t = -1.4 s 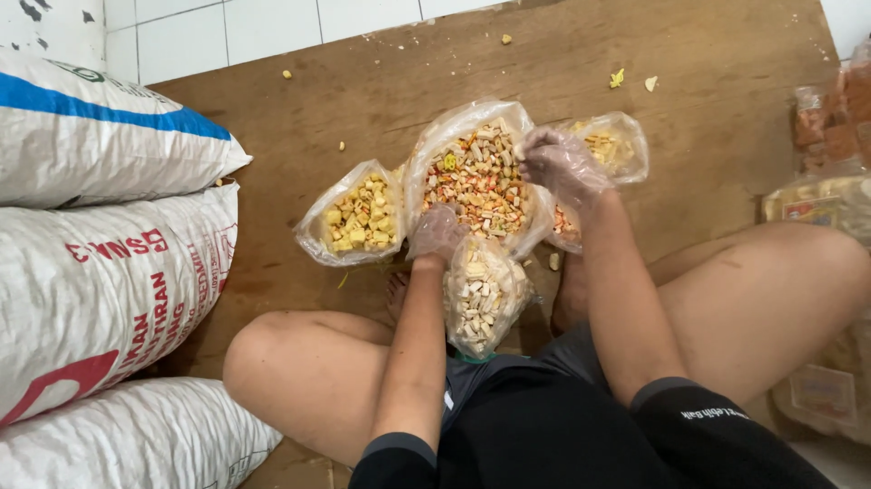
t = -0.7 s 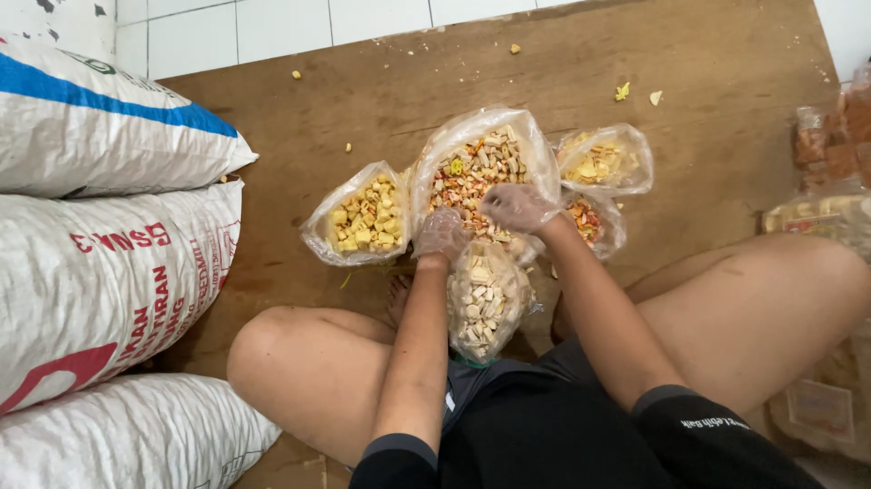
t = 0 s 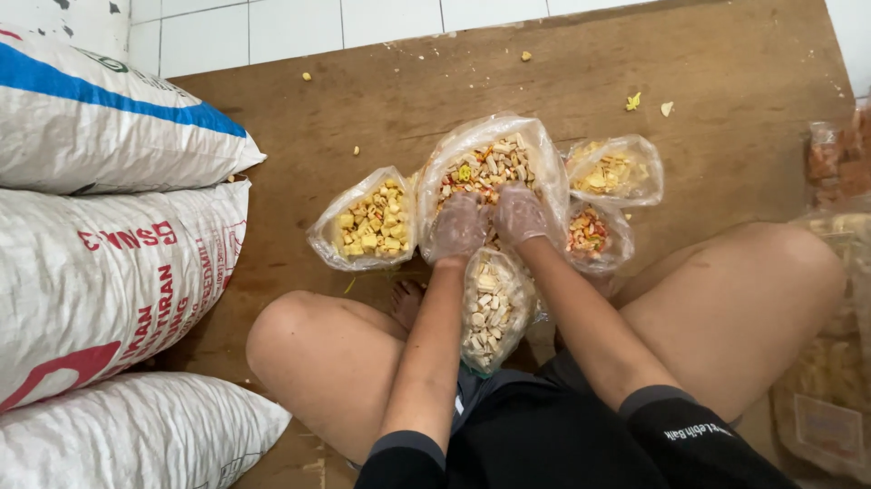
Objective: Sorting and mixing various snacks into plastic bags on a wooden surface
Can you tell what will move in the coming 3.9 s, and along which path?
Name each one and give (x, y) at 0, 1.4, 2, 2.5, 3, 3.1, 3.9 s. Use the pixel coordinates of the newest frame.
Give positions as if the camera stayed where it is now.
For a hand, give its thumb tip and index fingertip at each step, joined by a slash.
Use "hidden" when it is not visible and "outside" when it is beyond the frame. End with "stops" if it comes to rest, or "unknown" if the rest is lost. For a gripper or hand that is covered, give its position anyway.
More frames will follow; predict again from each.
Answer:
left hand: (487, 212)/(477, 210) (456, 204)/(453, 207) (471, 208)/(478, 205) (483, 187)/(481, 181) (472, 179)/(467, 177) stops
right hand: (493, 217)/(501, 206) (486, 199)/(490, 190) (505, 209)/(512, 192) (516, 187)/(506, 176) (513, 193)/(501, 168) (509, 186)/(503, 168) (516, 199)/(514, 171)

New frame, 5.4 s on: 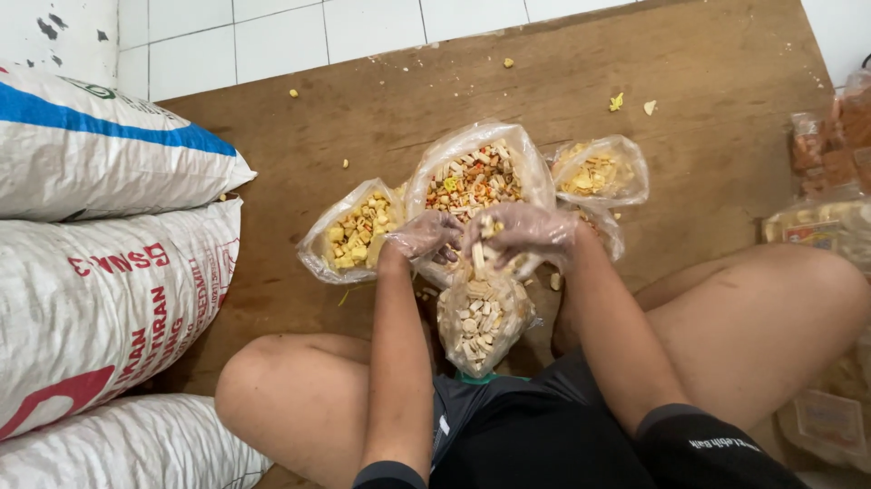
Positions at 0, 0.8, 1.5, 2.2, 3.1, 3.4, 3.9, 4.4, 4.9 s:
handful of pale and yellow snack pieces: (487, 228) (491, 245) (522, 174) (511, 187) (483, 209) (485, 204) (488, 194) (489, 198) (557, 168)
left hand: (449, 235)/(450, 233) (462, 238)/(462, 237) (473, 238)/(474, 237) (473, 238)/(471, 238) (473, 237)/(471, 238) (464, 229)/(464, 231) stops
right hand: (487, 250)/(468, 238) (494, 258)/(480, 251) (524, 160)/(507, 151) (507, 181)/(495, 166) (480, 209)/(462, 200) (478, 296)/(464, 295) (498, 174)/(469, 159) (492, 190)/(465, 169) (552, 157)/(554, 142)

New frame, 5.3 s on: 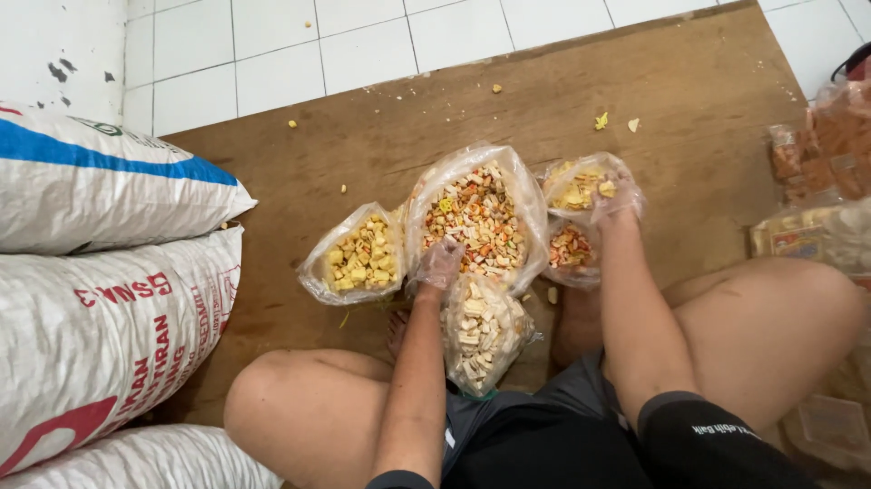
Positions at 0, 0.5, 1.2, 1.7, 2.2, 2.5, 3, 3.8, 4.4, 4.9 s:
left hand: (464, 249)/(463, 252) (464, 248)/(463, 249) (454, 240)/(456, 243) (462, 255)/(446, 245) (462, 254)/(460, 239) (464, 251)/(456, 237) (460, 221)/(451, 211) (459, 215)/(455, 211) (465, 207)/(465, 203) (463, 197)/(454, 192)
right hand: (602, 174)/(596, 170) (617, 148)/(600, 133) (448, 179)/(426, 177) (490, 255)/(498, 246) (486, 248)/(491, 241) (478, 223)/(487, 214) (471, 204)/(465, 192) (468, 207)/(473, 192) (465, 207)/(461, 201) (477, 185)/(476, 179)

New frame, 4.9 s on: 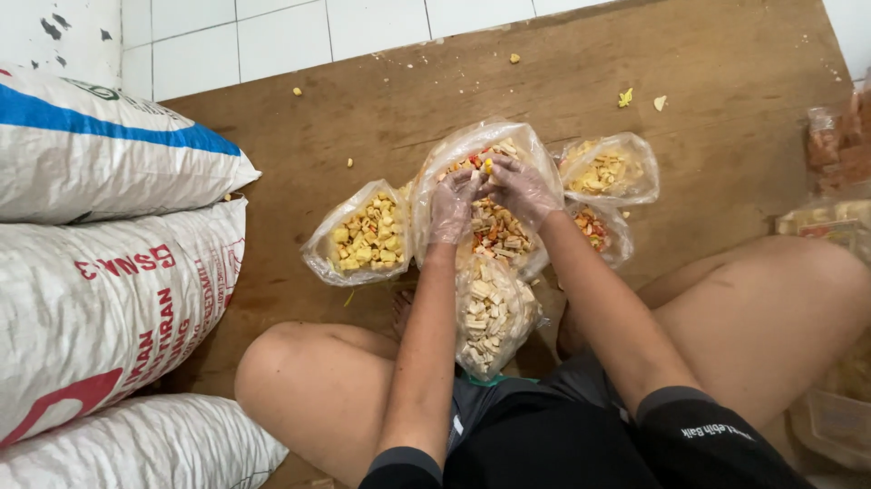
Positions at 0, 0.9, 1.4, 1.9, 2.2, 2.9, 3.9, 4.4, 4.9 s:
handful of mixed snack pieces: (487, 167) (525, 150) (560, 156) (594, 161) (548, 160) (611, 168) hidden hidden hidden
left hand: (477, 178)/(467, 173) (462, 183)/(457, 177) (465, 187)/(460, 182) (476, 186)/(469, 179) (482, 179)/(476, 172) (473, 181)/(467, 176) (477, 179)/(475, 171) (483, 267)/(481, 269) (470, 224)/(466, 228)
right hand: (492, 167)/(491, 159) (531, 149)/(527, 142) (597, 196)/(599, 200) (597, 146)/(587, 141) (554, 161)/(537, 143) (614, 167)/(620, 159) (609, 154)/(630, 151) (607, 130)/(590, 121) (579, 194)/(583, 211)

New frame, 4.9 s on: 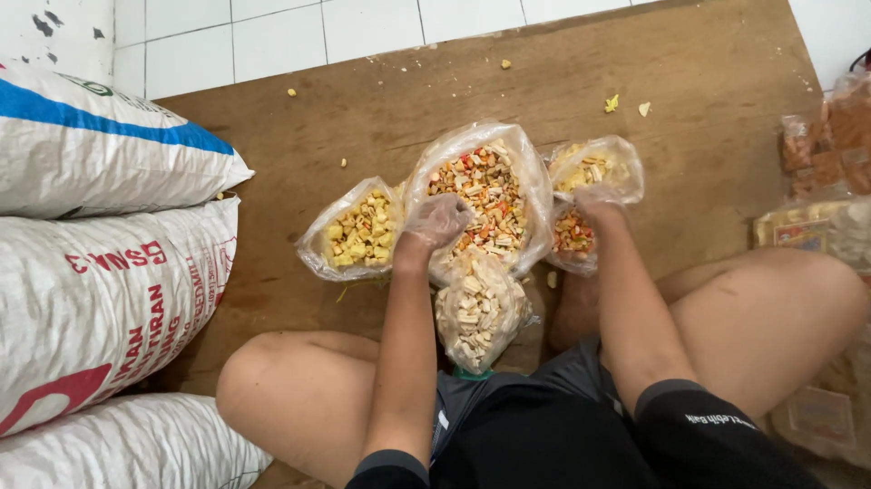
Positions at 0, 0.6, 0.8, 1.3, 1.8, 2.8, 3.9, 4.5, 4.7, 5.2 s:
left hand: (469, 222)/(465, 226) (464, 232)/(475, 226) (465, 235)/(468, 224) (463, 215)/(461, 200) (496, 251)/(479, 270) (467, 237)/(469, 233) (467, 242)/(467, 255) (457, 208)/(466, 213) (454, 222)/(456, 223) (446, 234)/(449, 239)
right hand: (572, 195)/(576, 212) (478, 215)/(477, 203) (490, 212)/(486, 199) (480, 211)/(483, 212) (482, 210)/(486, 209) (470, 238)/(465, 238) (489, 227)/(494, 220) (484, 217)/(484, 216) (491, 220)/(496, 219) (489, 223)/(495, 220)

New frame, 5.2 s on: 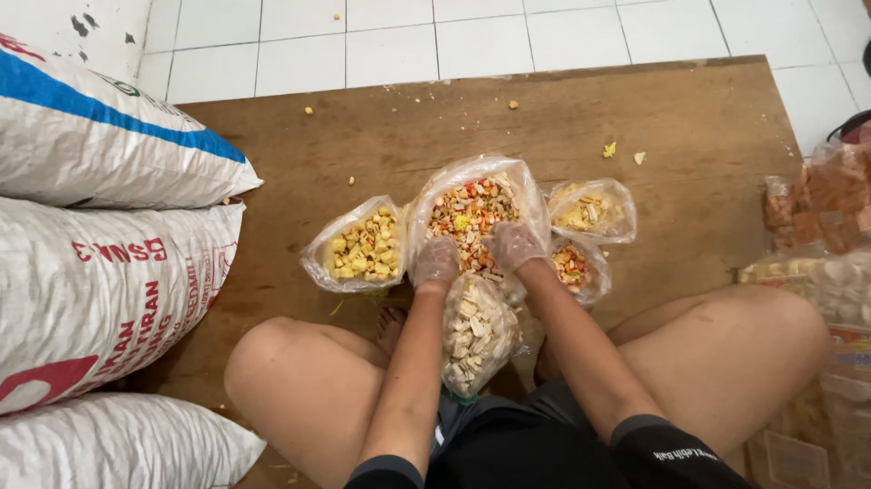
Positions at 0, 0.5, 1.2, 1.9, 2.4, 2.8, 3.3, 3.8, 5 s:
left hand: (448, 256)/(451, 261) (466, 239)/(464, 241) (467, 207)/(465, 207) (431, 216)/(424, 212) (462, 250)/(458, 256) (455, 250)/(461, 249) (456, 254)/(465, 248) (453, 253)/(461, 243) (454, 245)/(453, 233)
right hand: (491, 249)/(497, 247) (462, 279)/(463, 274) (491, 225)/(495, 230) (490, 257)/(499, 253) (493, 249)/(492, 250) (489, 214)/(483, 214) (534, 200)/(536, 204) (599, 196)/(598, 197) (580, 238)/(573, 233)

